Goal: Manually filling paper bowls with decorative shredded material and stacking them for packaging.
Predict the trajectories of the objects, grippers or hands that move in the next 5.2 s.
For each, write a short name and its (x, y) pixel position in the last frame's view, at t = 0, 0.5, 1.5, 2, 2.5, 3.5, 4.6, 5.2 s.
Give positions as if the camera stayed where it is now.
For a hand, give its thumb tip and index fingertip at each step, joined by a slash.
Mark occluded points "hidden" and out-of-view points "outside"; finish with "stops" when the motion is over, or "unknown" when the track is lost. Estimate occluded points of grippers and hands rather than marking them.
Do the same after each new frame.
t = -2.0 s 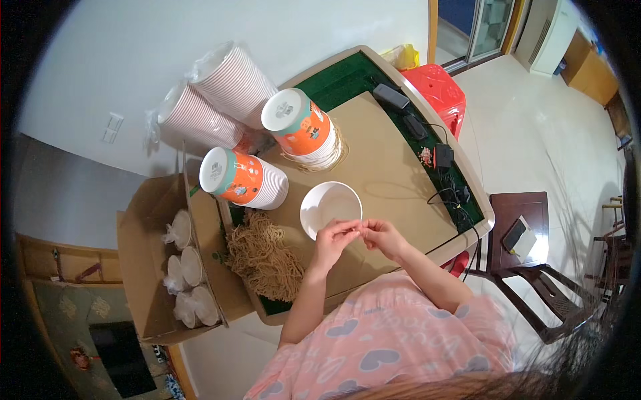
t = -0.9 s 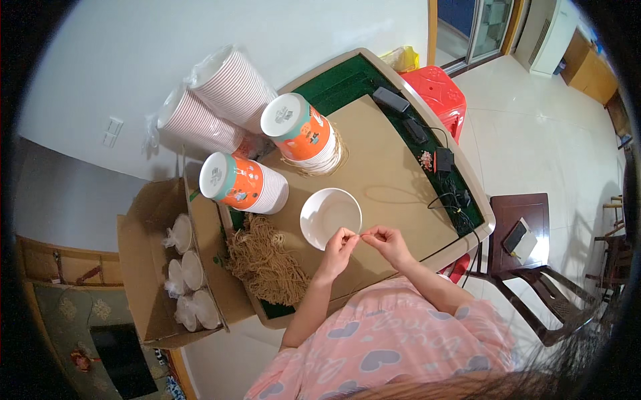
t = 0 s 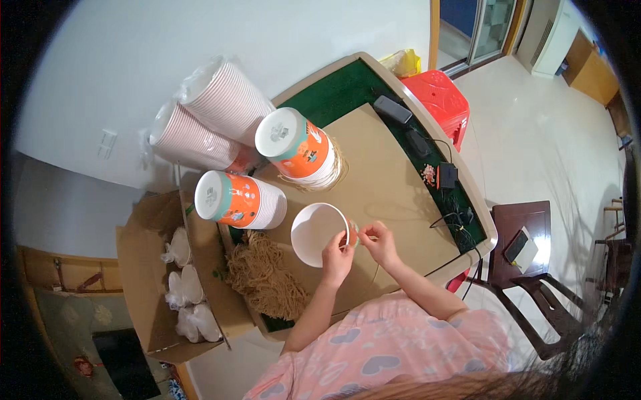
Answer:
orange paper bucket with white inside: (322, 234) (320, 240) (323, 246) (321, 247) (327, 253) stops
piece of jute twine: (374, 258) (357, 252) (358, 247) (357, 246) (355, 243) (363, 248) (359, 256) (359, 258)
left hand: (348, 244)/(346, 231) (341, 255)/(342, 243) (352, 245)/(352, 244) (360, 245)/(351, 237) (354, 240)/(358, 241) (359, 254)/(358, 252) stops
right hand: (361, 234)/(362, 233) (347, 246)/(349, 243) (366, 247)/(362, 237) (360, 247)/(354, 234) (360, 246)/(358, 243) (367, 245)/(368, 244) (369, 250)/(371, 248) (369, 254)/(370, 253)

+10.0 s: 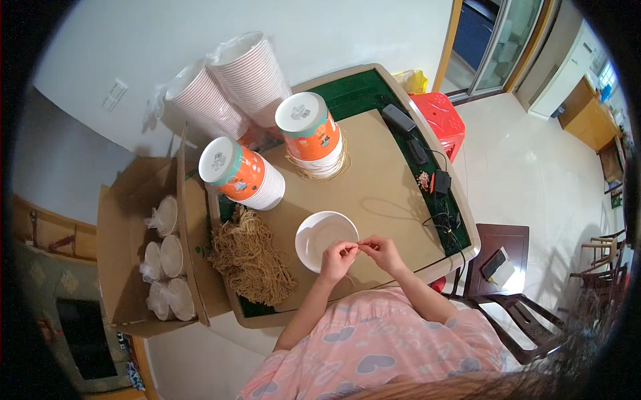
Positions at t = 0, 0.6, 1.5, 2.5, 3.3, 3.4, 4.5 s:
piece of jute twine: (358, 247) (357, 246) (352, 248) (354, 246) (349, 246) (350, 246) (344, 245)
left hand: (357, 250)/(355, 248) (356, 248)/(353, 246) (349, 245)/(348, 241) (352, 248)/(351, 242) (347, 247)/(345, 243) (348, 247)/(346, 244) (341, 247)/(339, 243)

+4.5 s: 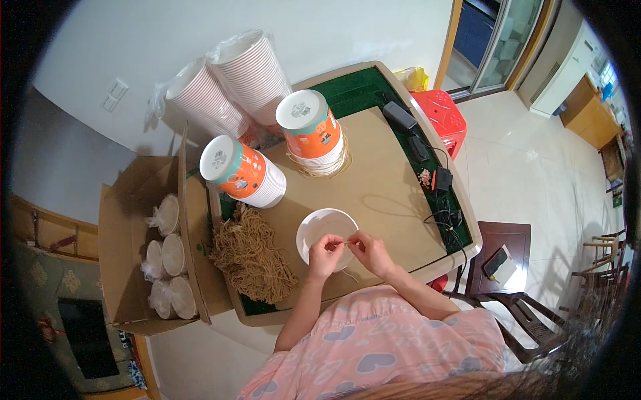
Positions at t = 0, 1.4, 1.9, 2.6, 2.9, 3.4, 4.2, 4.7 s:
orange paper bucket with white inside: (327, 236) (327, 236) (327, 236) (334, 212) (338, 214) (324, 214) (322, 222) (320, 220)
piece of jute twine: (346, 242) (351, 239) (364, 248) (333, 219) (338, 203) (323, 271) (336, 279) (339, 235)
left hand: (342, 244)/(340, 240) (344, 244)/(342, 243) (367, 268)/(366, 270) (326, 224)/(333, 213) (319, 240)/(327, 227) (348, 236)/(344, 237) (341, 254)/(342, 238) (331, 237)/(332, 229)
right hand: (351, 247)/(353, 242) (357, 242)/(357, 238) (369, 239)/(369, 236) (345, 249)/(339, 248) (374, 221)/(371, 215) (335, 293)/(326, 291) (348, 275)/(346, 273) (349, 235)/(348, 236)

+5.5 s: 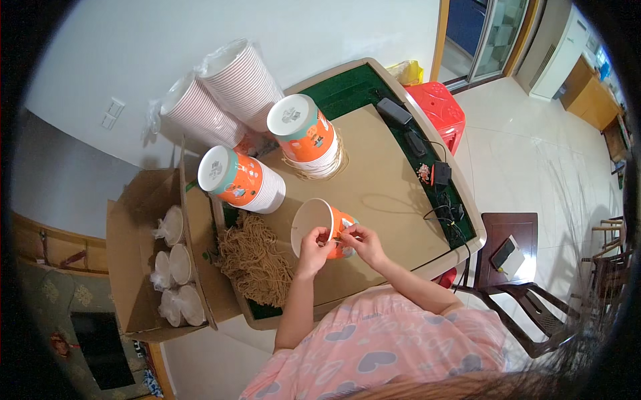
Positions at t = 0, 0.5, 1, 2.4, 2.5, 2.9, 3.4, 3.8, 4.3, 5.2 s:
orange paper bucket with white inside: (320, 228) (322, 228) (320, 229) (304, 243) stops
piece of jute twine: (335, 239) (337, 241) (338, 242) (360, 243) (358, 242) (351, 233) (356, 229) (348, 233) (340, 246) (341, 237)
left hand: (333, 241)/(331, 234) (338, 242)/(337, 232) (339, 244)/(339, 233) (354, 239)/(354, 236) (352, 238)/(352, 236) (354, 236)/(352, 231) (354, 236)/(352, 236) (346, 238)/(344, 237) (334, 246)/(334, 243) (350, 240)/(336, 236)
right hand: (343, 238)/(343, 237) (349, 234)/(350, 233) (349, 242)/(350, 238) (363, 239)/(363, 235) (362, 234)/(362, 230) (354, 232)/(356, 230) (361, 225)/(358, 219) (356, 231)/(355, 229) (342, 237)/(341, 235) (344, 234)/(343, 233)

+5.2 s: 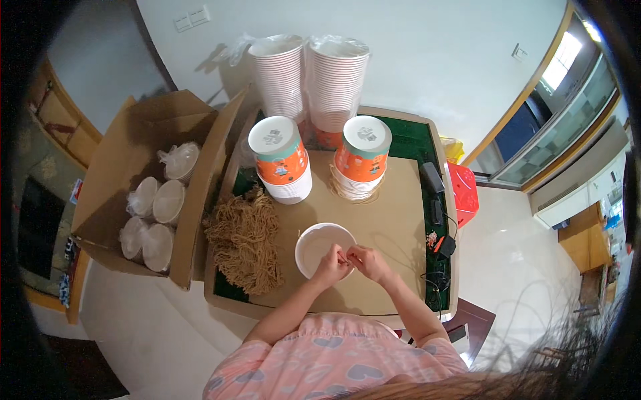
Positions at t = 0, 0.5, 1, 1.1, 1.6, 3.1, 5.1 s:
left hand: (352, 265)/(341, 256) (345, 267)/(347, 263) (344, 257)/(347, 261) (344, 258)/(347, 262) (339, 259)/(342, 259) (340, 261)/(341, 257) (336, 258)/(334, 255)

